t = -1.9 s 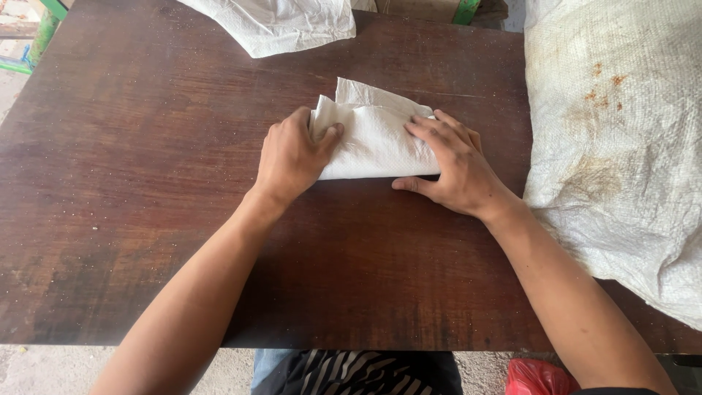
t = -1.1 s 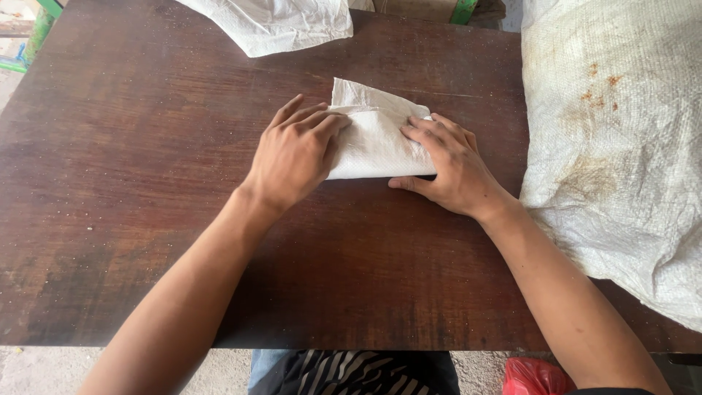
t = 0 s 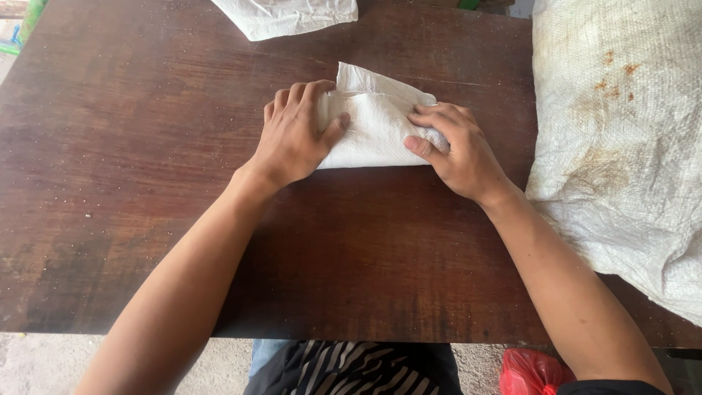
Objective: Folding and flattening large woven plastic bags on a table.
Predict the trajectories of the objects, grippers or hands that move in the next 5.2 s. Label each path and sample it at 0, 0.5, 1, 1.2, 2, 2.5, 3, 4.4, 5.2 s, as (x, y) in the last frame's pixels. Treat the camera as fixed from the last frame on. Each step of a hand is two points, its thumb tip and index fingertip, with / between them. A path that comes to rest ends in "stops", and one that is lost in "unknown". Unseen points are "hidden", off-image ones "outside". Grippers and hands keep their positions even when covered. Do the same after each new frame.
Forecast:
small folded white woven bag: (380, 124) (381, 121) (384, 116) (384, 117) (387, 131) (387, 135) (392, 146) (639, 385) outside
large stained filled woven sack: (625, 137) (625, 137) (625, 137) (625, 137) (625, 137) (625, 137) (625, 137) (625, 137) outside
left hand: (347, 118)/(325, 81) (349, 119)/(331, 78) (358, 113)/(331, 57) (364, 114)/(317, 46) (359, 104)/(332, 96) (348, 107)/(309, 93) (365, 121)/(339, 108) outside outside
right hand: (407, 143)/(411, 122) (414, 134)/(414, 122) (413, 142)/(447, 77) (415, 143)/(460, 81) (419, 169)/(409, 126) (420, 161)/(412, 129) (424, 175)/(413, 146) outside outside

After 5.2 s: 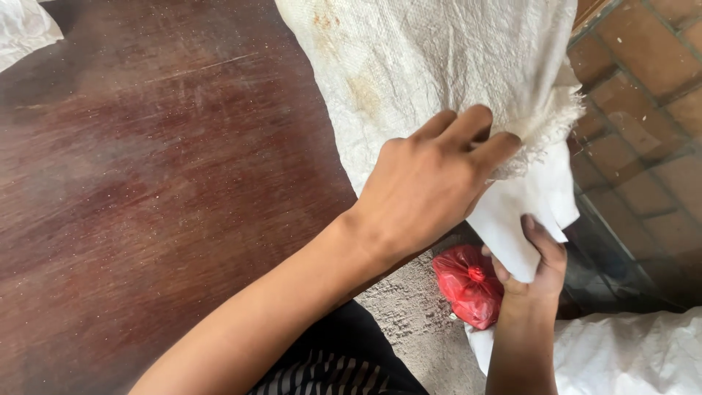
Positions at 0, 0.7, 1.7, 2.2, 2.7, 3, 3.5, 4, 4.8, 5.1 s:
white woven bag with printed logo: (20, 27) (20, 27) (20, 27) (20, 27) (20, 27) (20, 27) (20, 27) (20, 27) (4, 41) (37, 34)
large stained filled woven sack: (439, 66) (423, 63) (430, 54) (442, 65) (243, 89) stops
left hand: (482, 158)/(510, 133) (475, 161)/(493, 145) (469, 170)/(485, 145) (456, 212)/(469, 158) (147, 236)/(144, 216) (90, 230)/(96, 213) (51, 200)/(54, 189) (65, 193)/(53, 171) (34, 193)/(19, 169) (23, 189)/outside
right hand: (537, 219)/(509, 199) (500, 143)/(486, 146) (575, 114)/(553, 94) (566, 137)/(546, 117) (339, 275)/(310, 227) (280, 258)/(243, 197) (205, 173)/(181, 114) (8, 130)/outside (23, 81)/(8, 73) (99, 65)/(97, 74)

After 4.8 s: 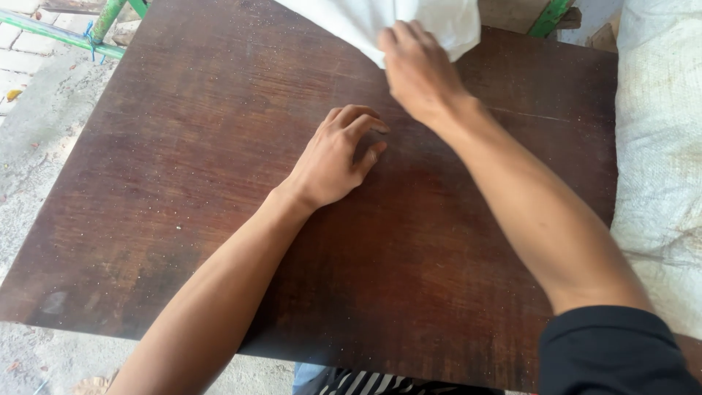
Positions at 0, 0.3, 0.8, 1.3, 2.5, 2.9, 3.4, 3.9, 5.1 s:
white woven bag with printed logo: (389, 15) (422, 24) (428, 61) (438, 85) (421, 88) (425, 91) (416, 83) (422, 92) (444, 113)
left hand: (380, 149)/(383, 127) (376, 142)/(374, 116) (378, 131)/(366, 97) (343, 102)/(311, 68) (237, 54)/(198, 53) (207, 40)/(181, 40) (241, 55)/(260, 55) (367, 124)/(373, 107) (397, 172)/(413, 170)
right hand: (396, 55)/(390, 44) (468, 73)/(459, 78) (490, 167)/(476, 173) (604, 234)/(592, 227) (497, 230)/(501, 206) (503, 219)/(507, 209) (557, 182)/(570, 173) (535, 185)/(600, 139) (507, 196)/(513, 186)

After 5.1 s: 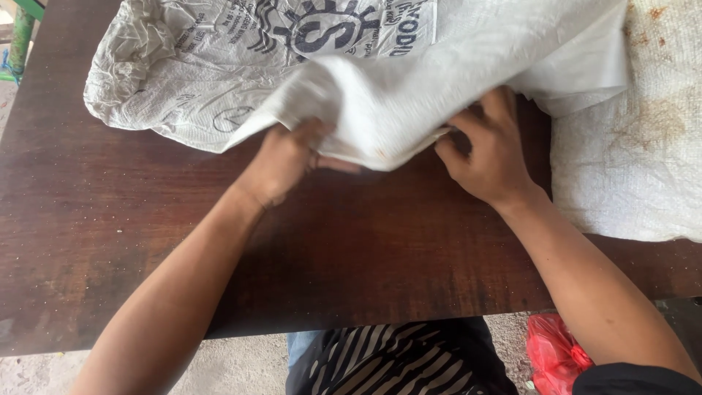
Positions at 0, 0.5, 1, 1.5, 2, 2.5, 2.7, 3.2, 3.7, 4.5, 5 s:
white woven bag with printed logo: (356, 60) (353, 66) (353, 86) (314, 111) (285, 134) (276, 133) (276, 135) (274, 132) (293, 119) (301, 123) (299, 126)
left hand: (320, 130)/(341, 126) (242, 69)/(252, 60) (284, 281)/(358, 280) (271, 109)/(226, 80) (204, 95)/(132, 75) (183, 95)/(114, 80) (185, 96)/(117, 80) (183, 92)/(111, 77) (168, 90)/(112, 79) (141, 94)/(76, 83) (106, 106)/(22, 99)
right hand: (436, 134)/(440, 122) (454, 156)/(463, 155) (461, 147)/(465, 137) (450, 173)/(456, 131) (489, 113)/(490, 107) (472, 128)/(488, 100) (466, 136)/(483, 100) (412, 198)/(407, 144) (456, 161)/(462, 113) (399, 239)/(381, 183) (396, 239)/(378, 179)

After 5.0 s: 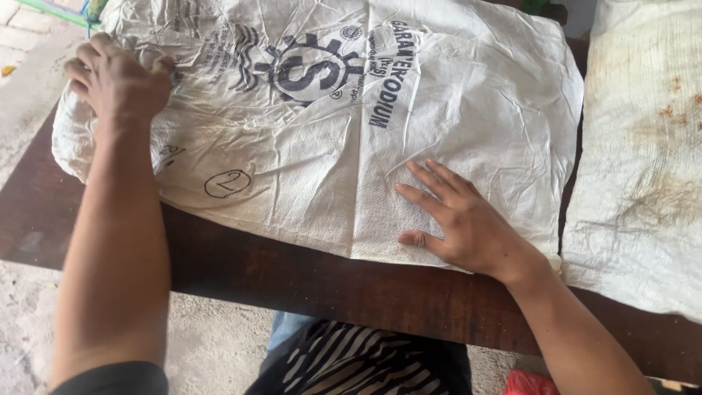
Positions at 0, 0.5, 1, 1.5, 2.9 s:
white woven bag with printed logo: (335, 123) (333, 123) (333, 124) (341, 123) (478, 113)
left hand: (166, 63)/(96, 40) (90, 83)/(68, 111) (90, 111)/(61, 128) (104, 68)/(70, 47) (565, 125)/(593, 75)
right hand: (401, 247)/(397, 187) (402, 242)/(397, 184) (401, 241)/(398, 183) (402, 240)/(400, 183) (609, 133)/(587, 110)

